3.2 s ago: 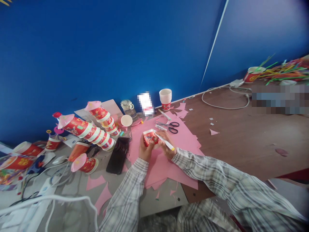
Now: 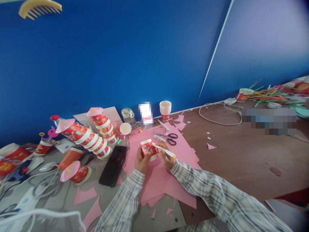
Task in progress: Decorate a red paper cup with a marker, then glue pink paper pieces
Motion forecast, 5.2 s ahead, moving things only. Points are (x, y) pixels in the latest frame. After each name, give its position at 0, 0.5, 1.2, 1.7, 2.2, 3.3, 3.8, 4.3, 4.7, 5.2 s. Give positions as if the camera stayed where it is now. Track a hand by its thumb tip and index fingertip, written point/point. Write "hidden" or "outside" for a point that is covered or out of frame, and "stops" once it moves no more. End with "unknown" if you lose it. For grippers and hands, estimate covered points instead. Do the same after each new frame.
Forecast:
right hand: (160, 148)/(156, 146) (159, 154)/(154, 148) (158, 154)/(153, 148) (158, 156)/(152, 149) (160, 150)/(156, 147) (161, 150)/(156, 146) (161, 151)/(156, 146) stops

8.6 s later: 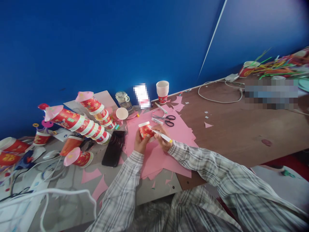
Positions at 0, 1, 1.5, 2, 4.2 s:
left hand: (149, 135)/(145, 127) (148, 134)/(145, 127) (144, 133)/(143, 125) (147, 133)/(144, 127) (157, 138)/(147, 126)
right hand: (157, 135)/(151, 130) (158, 132)/(153, 128) (160, 131)/(155, 125) (156, 140)/(151, 131) (158, 137)/(151, 131)

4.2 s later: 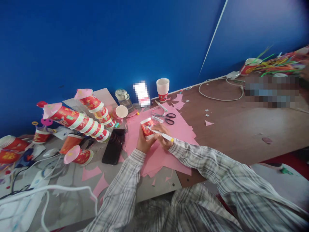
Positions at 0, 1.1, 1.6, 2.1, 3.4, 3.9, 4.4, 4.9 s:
white marker with yellow end: (163, 135) (162, 134) (163, 134) (164, 130) (164, 127) (166, 126) (167, 124) (169, 122)
left hand: (157, 136)/(147, 124) (158, 137)/(147, 124) (158, 137)/(149, 125) (159, 139)/(145, 123) (158, 138)/(147, 122) (154, 137)/(147, 123) (152, 138)/(149, 124) (148, 138)/(149, 124)
right hand: (158, 134)/(151, 129) (157, 133)/(151, 129) (157, 133)/(152, 131) (160, 129)/(156, 134) (159, 126)/(154, 126) unknown

